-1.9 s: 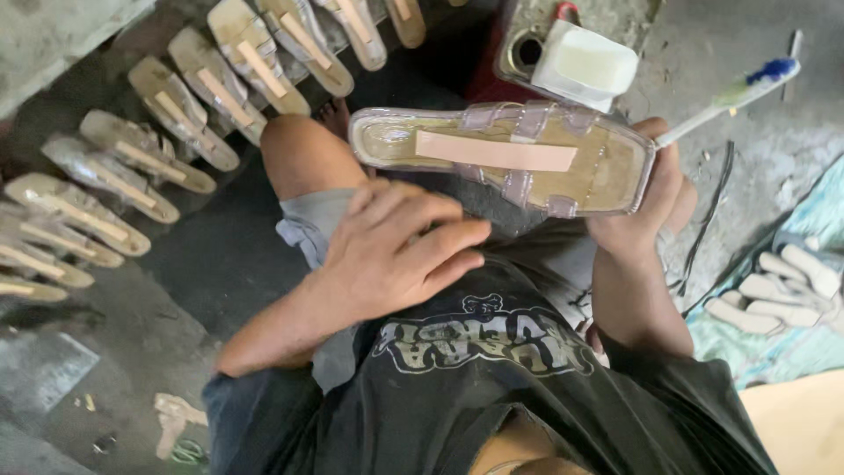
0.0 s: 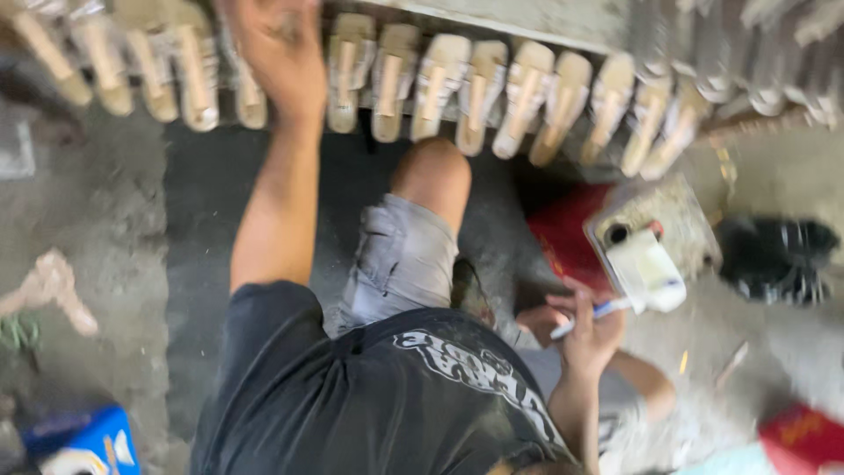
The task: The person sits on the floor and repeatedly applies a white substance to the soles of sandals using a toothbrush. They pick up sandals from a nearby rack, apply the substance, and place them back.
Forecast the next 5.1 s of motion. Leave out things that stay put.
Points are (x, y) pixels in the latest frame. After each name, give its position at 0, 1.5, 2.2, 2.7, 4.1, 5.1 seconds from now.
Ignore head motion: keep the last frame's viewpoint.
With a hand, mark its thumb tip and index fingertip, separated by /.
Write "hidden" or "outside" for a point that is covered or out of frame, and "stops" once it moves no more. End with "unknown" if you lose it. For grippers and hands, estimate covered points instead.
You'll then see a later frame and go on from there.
blue and white toothbrush: (613, 306) (593, 316) (601, 306) (607, 299) (607, 309) (612, 315)
mauve thong sandal with tan sole: (649, 33) (528, 260) (538, 253) (582, 256) (597, 289) (589, 318)
right hand: (584, 293)/(595, 298) (554, 321)/(577, 308) (668, 284)/(667, 273) (612, 319)/(618, 307) (611, 318)/(621, 316) (624, 319)/(636, 318)

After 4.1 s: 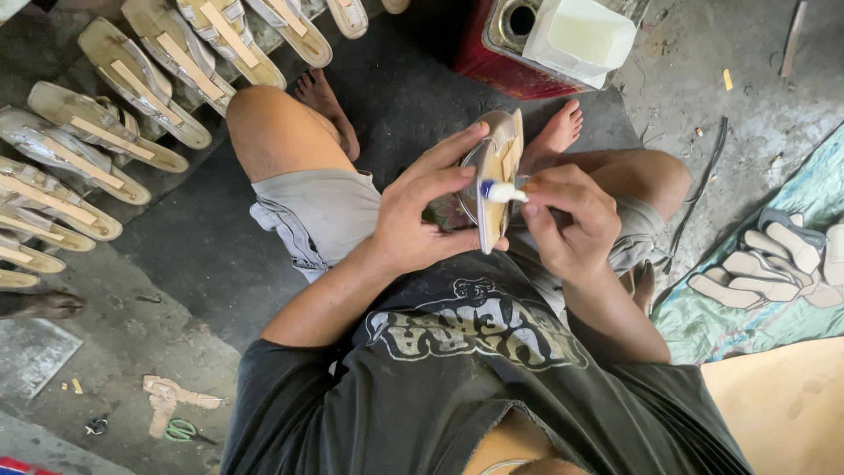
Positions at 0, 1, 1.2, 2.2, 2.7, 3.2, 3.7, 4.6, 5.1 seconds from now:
blue and white toothbrush: (517, 195) (520, 203) (520, 203) (654, 209) (668, 44) (579, 151) (516, 197) (540, 149) (521, 199)
mauve thong sandal with tan sole: (494, 178) (502, 216) (502, 225) (487, 211) (470, 214) (465, 168) (475, 178) (499, 220) (474, 175)
left hand: (500, 243)/(474, 170) (494, 273)/(485, 154) (490, 275)/(486, 155) (452, 194)/(473, 126) (448, 224)/(451, 146) (453, 183)/(424, 96) (468, 197)/(436, 103) (484, 238)/(487, 141) (468, 190)/(434, 105)
right hand: (529, 201)/(534, 194) (538, 198)/(546, 192) (538, 195)/(544, 190) (639, 190)/(641, 182) (632, 48)/(625, 40) (591, 159)/(586, 144) (530, 196)/(533, 189) (558, 161)/(561, 153) (536, 196)/(539, 191)

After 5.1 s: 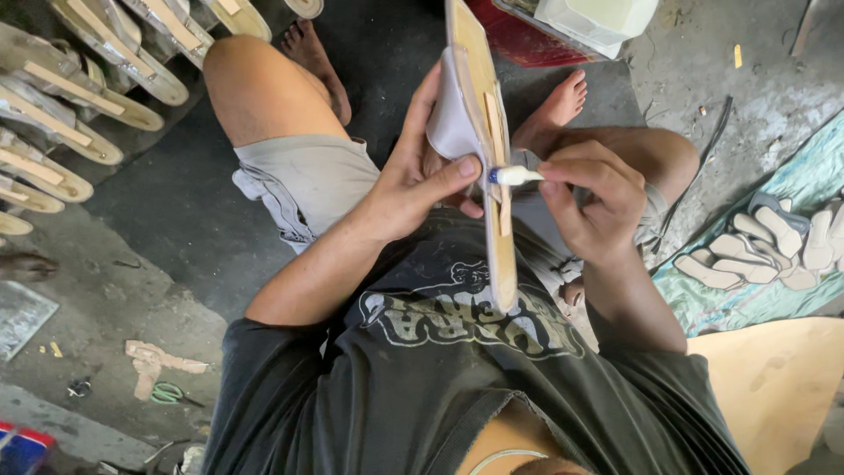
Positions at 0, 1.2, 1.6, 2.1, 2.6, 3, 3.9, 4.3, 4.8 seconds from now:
blue and white toothbrush: (530, 175) (531, 191) (592, 265) (658, 148) (649, 105) (643, 78) (510, 196) (522, 181) (554, 122)
mauve thong sandal with tan sole: (480, 148) (449, 116) (454, 100) (525, 122) (453, 107) (458, 105) (463, 107) (484, 117) (520, 142)
left hand: (473, 165)/(439, 65) (458, 144)/(389, 53) (446, 117)/(395, 48) (506, 154)/(507, 81) (473, 156)/(430, 73) (468, 133)/(438, 107) (466, 133)/(463, 131) (481, 161)/(477, 102) (502, 215)/(508, 104)
right hand: (547, 173)/(551, 167) (546, 193)/(554, 187) (536, 240)/(568, 222) (614, 146)/(622, 142) (637, 7)/outside (650, 84)/(648, 74) (522, 201)/(523, 194) (533, 183)/(537, 177) (565, 137)/(572, 124)

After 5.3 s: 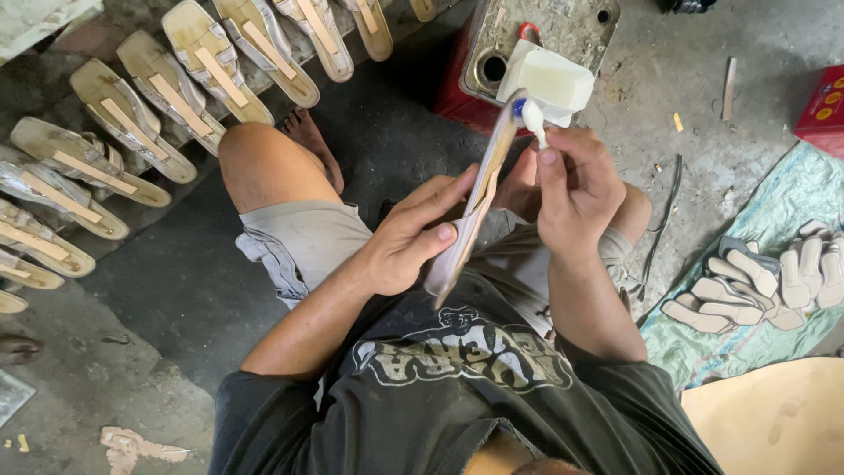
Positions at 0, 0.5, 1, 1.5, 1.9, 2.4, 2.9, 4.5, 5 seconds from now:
blue and white toothbrush: (538, 129) (513, 167) (507, 188) (479, 217) (474, 251) (467, 244) (509, 202) (550, 194) (541, 197)
mauve thong sandal with tan sole: (477, 201) (463, 201) (464, 202) (454, 176) (442, 166) (419, 158) (456, 179) hidden hidden
left hand: (453, 229)/(471, 168) (443, 215)/(464, 158) (443, 213)/(466, 156) (429, 188)/(442, 134) (415, 174)/(429, 120) (377, 146)/(400, 105) (465, 223)/(372, 131) unknown
right hand: (545, 153)/(550, 142) (526, 172)/(530, 165) (521, 184)/(525, 180) (491, 213)/(493, 210) (489, 241)/(487, 238) (504, 232)/(504, 227) (537, 174)/(504, 155) (525, 189)/(534, 189) (516, 196)/(525, 193)

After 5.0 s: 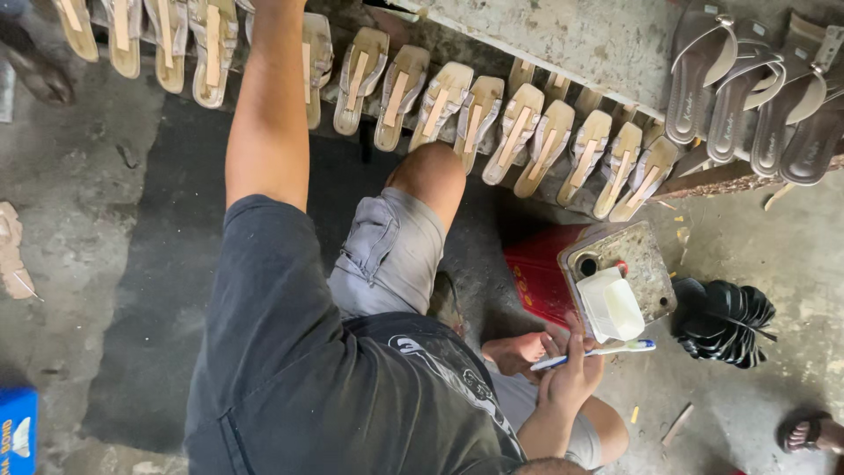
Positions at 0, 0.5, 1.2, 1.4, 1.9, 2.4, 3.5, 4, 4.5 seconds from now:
blue and white toothbrush: (593, 352) (629, 303) (681, 267) (682, 305) (612, 253) (576, 251) (547, 275) (539, 278) (559, 292)
mauve thong sandal with tan sole: (699, 73) (699, 73) (699, 73) (699, 73) (699, 73) hidden hidden hidden (751, 19)
right hand: (577, 337)/(583, 340) (598, 296)/(595, 293) (670, 276)/(668, 282) (670, 305)/(667, 312) (604, 270)/(609, 275) (569, 252)/(575, 265) (534, 280)/(532, 289) (528, 279)/(523, 288) (544, 286)/(539, 300)

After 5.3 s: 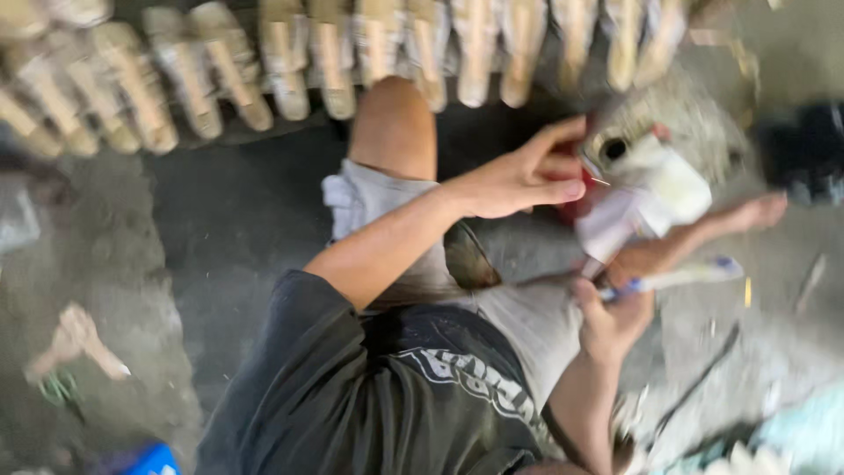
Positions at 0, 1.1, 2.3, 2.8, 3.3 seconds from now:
blue and white toothbrush: (659, 281) (727, 239) (605, 256) (612, 257) (607, 266)
mauve thong sandal with tan sole: (609, 211) (525, 204) (555, 245) (556, 269) (552, 272)
left hand: (571, 198)/(577, 164) (584, 231)/(591, 156) (581, 268)/(605, 220) (581, 277)/(617, 216) (575, 283)/(615, 205)
right hand: (579, 283)/(609, 268) (737, 249)/(737, 238) (611, 273)/(618, 266) (618, 272)/(628, 268) (616, 278)/(625, 274)

